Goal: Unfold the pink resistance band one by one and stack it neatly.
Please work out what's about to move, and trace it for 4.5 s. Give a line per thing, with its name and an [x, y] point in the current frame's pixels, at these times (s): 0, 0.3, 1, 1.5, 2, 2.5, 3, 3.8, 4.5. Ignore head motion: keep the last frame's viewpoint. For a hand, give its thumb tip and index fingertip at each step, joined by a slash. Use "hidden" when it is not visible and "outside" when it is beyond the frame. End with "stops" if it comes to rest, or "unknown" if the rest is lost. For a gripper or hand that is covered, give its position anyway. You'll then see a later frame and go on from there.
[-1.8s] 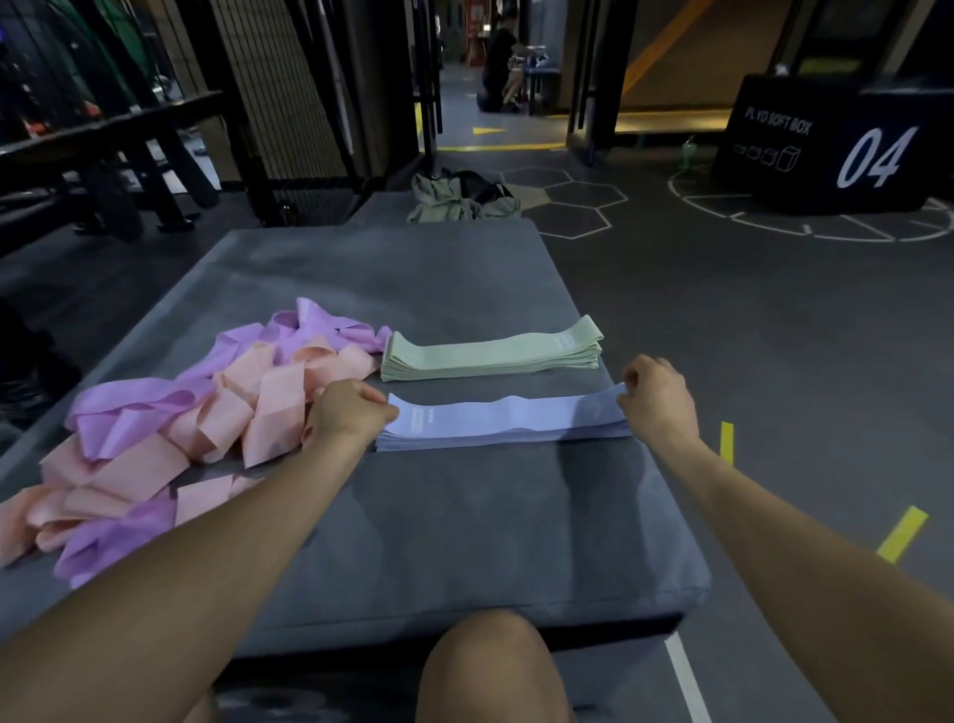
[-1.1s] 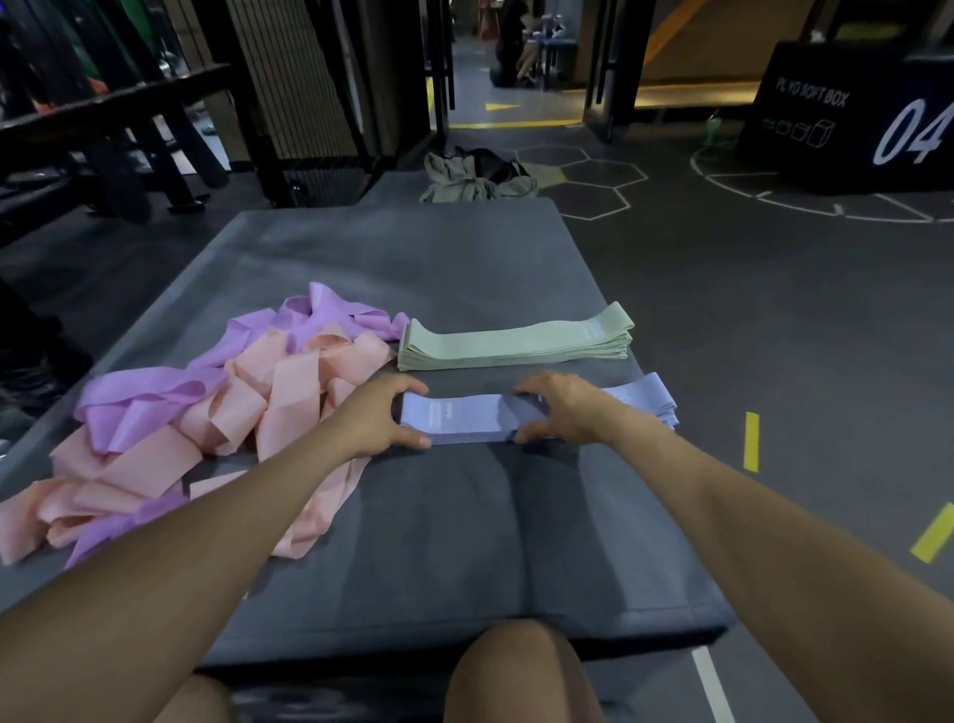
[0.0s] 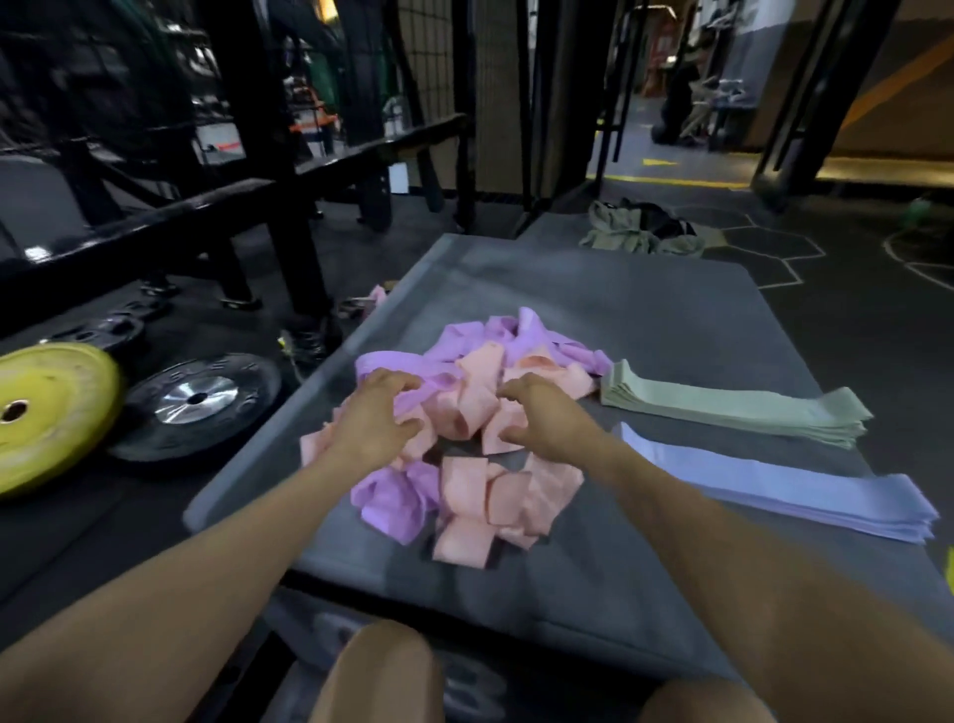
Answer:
pink resistance band: [504, 422] [499, 417] [446, 350] [487, 360] [477, 306] [526, 273] [550, 396] [613, 516] [659, 541]
purple resistance band: [405, 373] [419, 378] [350, 293] [414, 344] [418, 407] stops
left hand: [419, 423]/[416, 383] [424, 415]/[407, 350] [336, 325]/[337, 329] [410, 355]/[388, 328] [462, 352]/[452, 340] [438, 269]/[417, 302] [461, 348]/[454, 353] [528, 409]/[549, 411] [580, 476]/[564, 478]
right hand: [501, 432]/[498, 389] [483, 409]/[489, 359] [467, 332]/[445, 335] [488, 331]/[483, 337] [496, 281]/[482, 268] [604, 243]/[604, 221] [663, 345]/[653, 335] [757, 510]/[750, 492] [816, 536]/[837, 545]

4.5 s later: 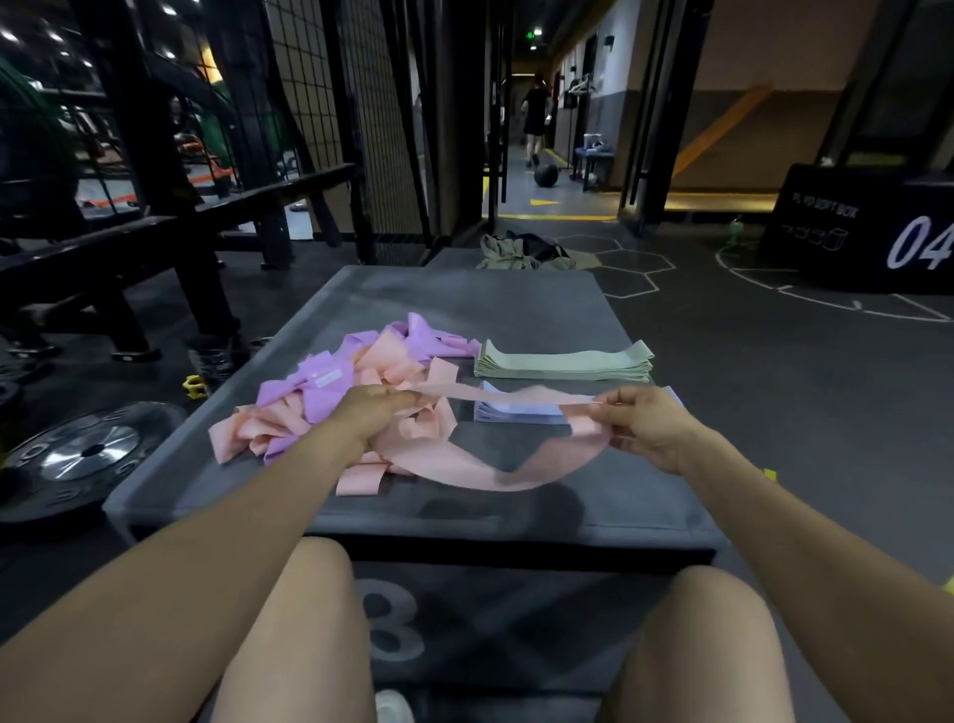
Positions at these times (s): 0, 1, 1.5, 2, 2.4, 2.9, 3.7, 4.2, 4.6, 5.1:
pink resistance band: [499, 443] [594, 468] [598, 472] [589, 451] [587, 457] [588, 459] [598, 456] [602, 458] [480, 452] [480, 452]
pink resistance band: [362, 474] [362, 474] [362, 474] [362, 474] [362, 474] [362, 474] [362, 474] [362, 474] [362, 474] [370, 453]
left hand: [434, 399]/[423, 402] [488, 464]/[495, 440] [484, 455]/[474, 446] [463, 436]/[461, 430] [471, 438]/[464, 440] [466, 450]/[458, 446] [500, 446]/[512, 429] [512, 467]/[528, 454] [468, 442]/[482, 429] [359, 451]/[360, 421]
right hand: [585, 412]/[592, 412] [693, 471]/[682, 448] [689, 460]/[699, 464] [682, 446]/[686, 444] [678, 442]/[683, 458] [690, 461]/[685, 451] [692, 453]/[681, 442] [676, 470]/[662, 466] [573, 437]/[562, 425] [408, 435]/[404, 425]

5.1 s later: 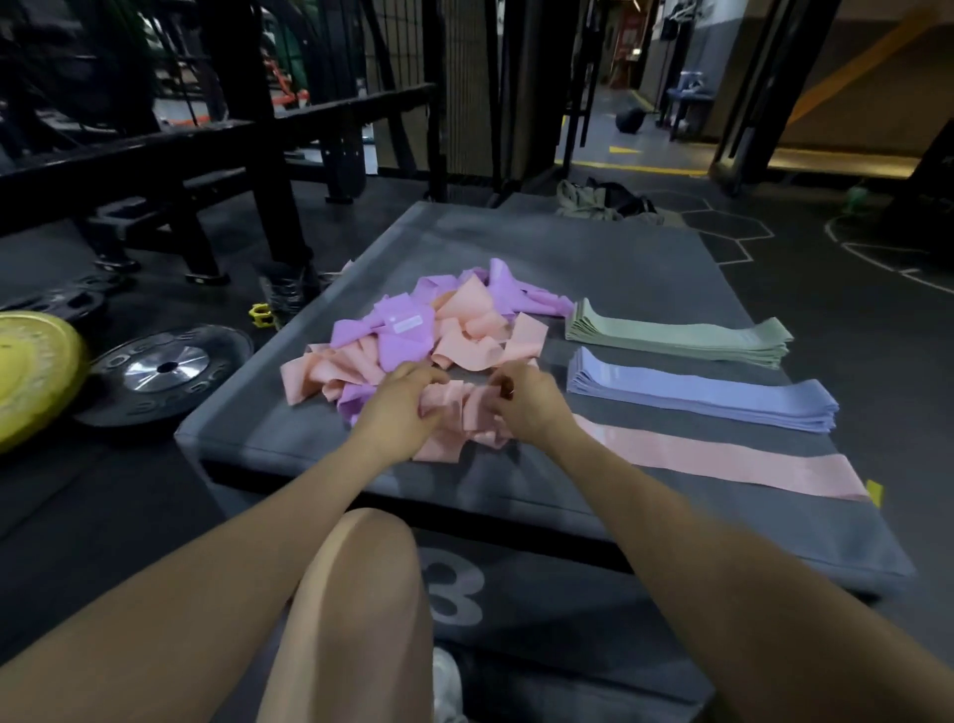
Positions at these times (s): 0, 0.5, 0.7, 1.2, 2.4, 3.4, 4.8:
pink resistance band: [452, 414] [454, 352] [456, 337] [457, 332] [492, 355] [492, 346] [554, 339]
left hand: [440, 411]/[443, 377] [437, 336]/[441, 320] [429, 320]/[423, 325] [459, 308]/[459, 284] [402, 248]/[415, 259] [382, 281]/[379, 298] [555, 231]/[558, 226]
right hand: [496, 399]/[491, 387] [487, 296]/[479, 299] [515, 274]/[498, 274] [494, 255]/[485, 259] [494, 291]/[523, 263] [595, 309]/[619, 340] [574, 222]/[584, 237]

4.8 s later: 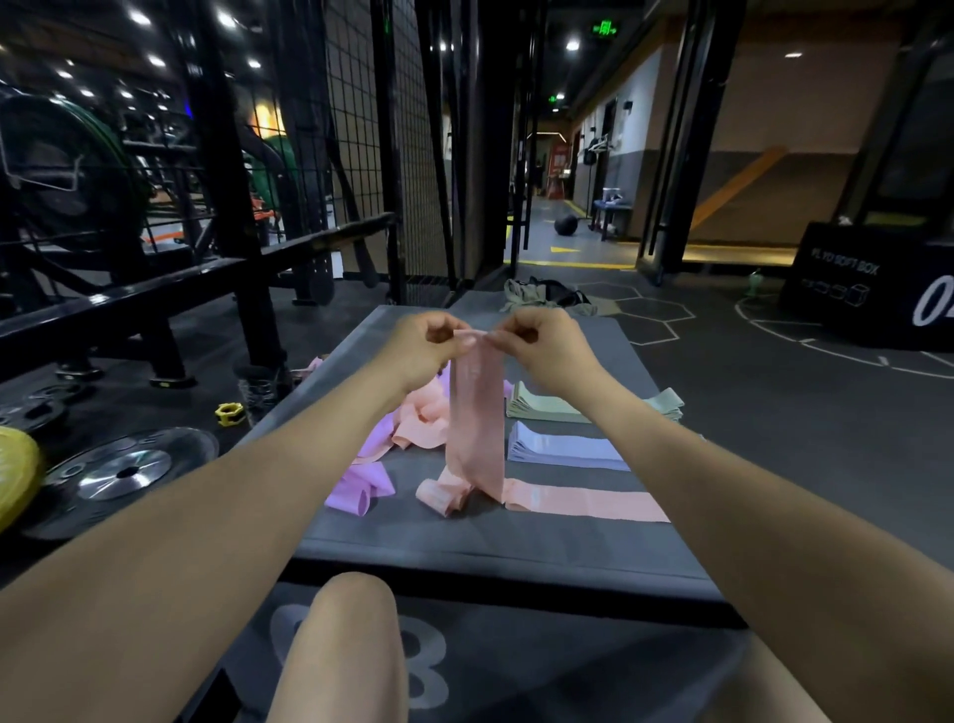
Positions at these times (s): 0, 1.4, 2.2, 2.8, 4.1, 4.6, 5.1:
pink resistance band: [477, 414] [629, 414] [640, 472] [635, 494] [624, 499] [653, 499] [603, 508]
left hand: [473, 340]/[473, 337] [607, 361]/[611, 334] [527, 460]/[521, 465] [525, 474]/[512, 470] [548, 519]/[550, 489] [616, 518]/[617, 490] [511, 487]/[514, 460]
right hand: [484, 334]/[492, 343] [621, 298]/[617, 307] [743, 473]/[733, 472] [745, 498]/[737, 501] [635, 522]/[628, 489] [682, 522]/[671, 491] [566, 487]/[560, 463]

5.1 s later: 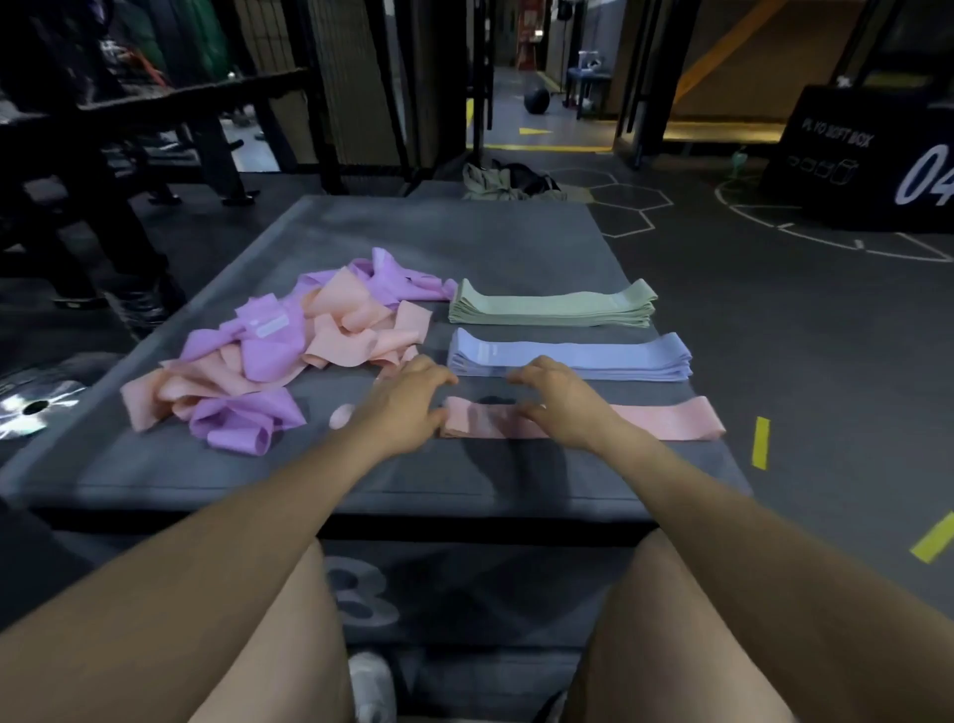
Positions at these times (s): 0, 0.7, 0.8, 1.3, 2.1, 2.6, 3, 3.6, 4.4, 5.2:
pink resistance band: [350, 411] [309, 414] [294, 420] [258, 358] [257, 315] [388, 310] [438, 368] [396, 388] [364, 395] [357, 391]
left hand: [448, 408]/[453, 375] [346, 432]/[333, 408] [336, 426]/[321, 420] [249, 317]/[247, 306] [312, 216]/[329, 211] [414, 344]/[399, 329] [331, 425]/[342, 410] [277, 430]/[289, 413] [257, 405]/[253, 407] [230, 376]/[232, 371]
right hand: [514, 404]/[508, 375] [350, 425]/[350, 422] [349, 410]/[345, 412] [315, 326]/[333, 343] [337, 122]/[333, 126] [480, 169]/[485, 191] [583, 257]/[580, 274] [547, 297]/[548, 314] [536, 319]/[537, 337] [541, 327]/[543, 344]

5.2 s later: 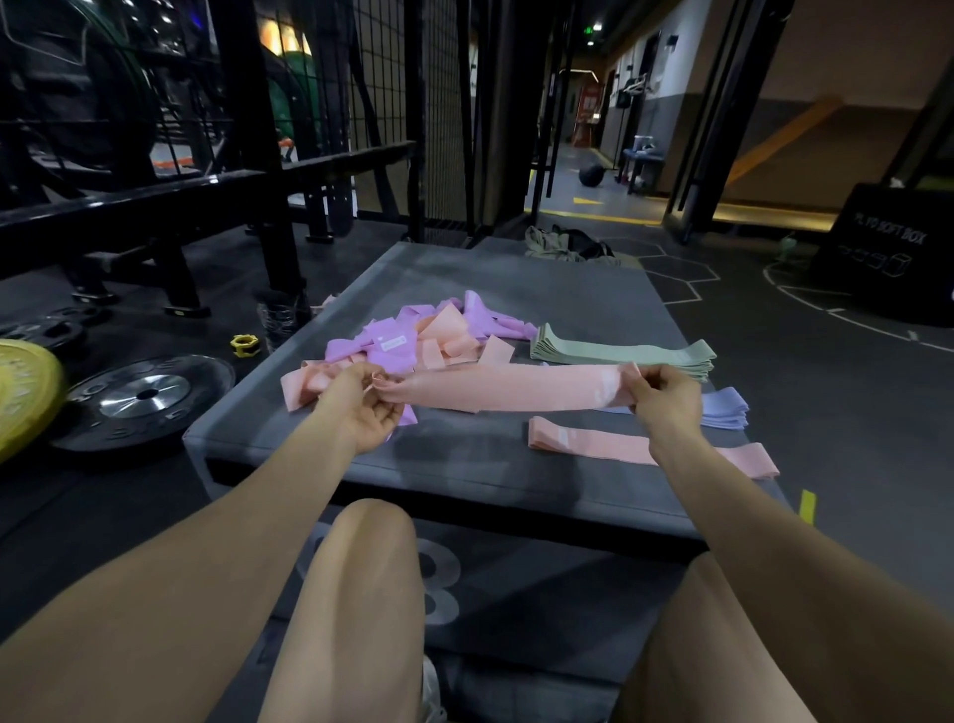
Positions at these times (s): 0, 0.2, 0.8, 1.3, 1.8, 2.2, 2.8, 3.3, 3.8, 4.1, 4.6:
pink resistance band: [507, 388] [518, 387] [605, 401] [674, 422] [667, 444] [658, 445] [653, 442] [643, 437] stops
pink resistance band: [477, 355] [477, 355] [477, 355] [477, 355] [477, 355] [477, 355] [477, 355] [477, 355] [466, 381] [454, 370] [450, 346]
left hand: [387, 373]/[393, 368] [411, 373]/[409, 369] [488, 381]/[474, 386] [550, 391]/[544, 394] [551, 418]/[543, 418] [549, 428]/[533, 413] [561, 455]/[561, 414] [544, 419]/[544, 392] [432, 400]/[435, 378] [434, 403]/[434, 379] [438, 355]/[442, 353]
right hand: [627, 364]/[626, 378] [636, 364]/[633, 375] [718, 384]/[717, 396] [777, 430]/[780, 434] [764, 448]/[765, 452] [758, 456]/[767, 451] [643, 467]/[646, 428] [619, 429]/[619, 403] [473, 399]/[480, 380] [461, 392]/[460, 397] [456, 361]/[461, 362]

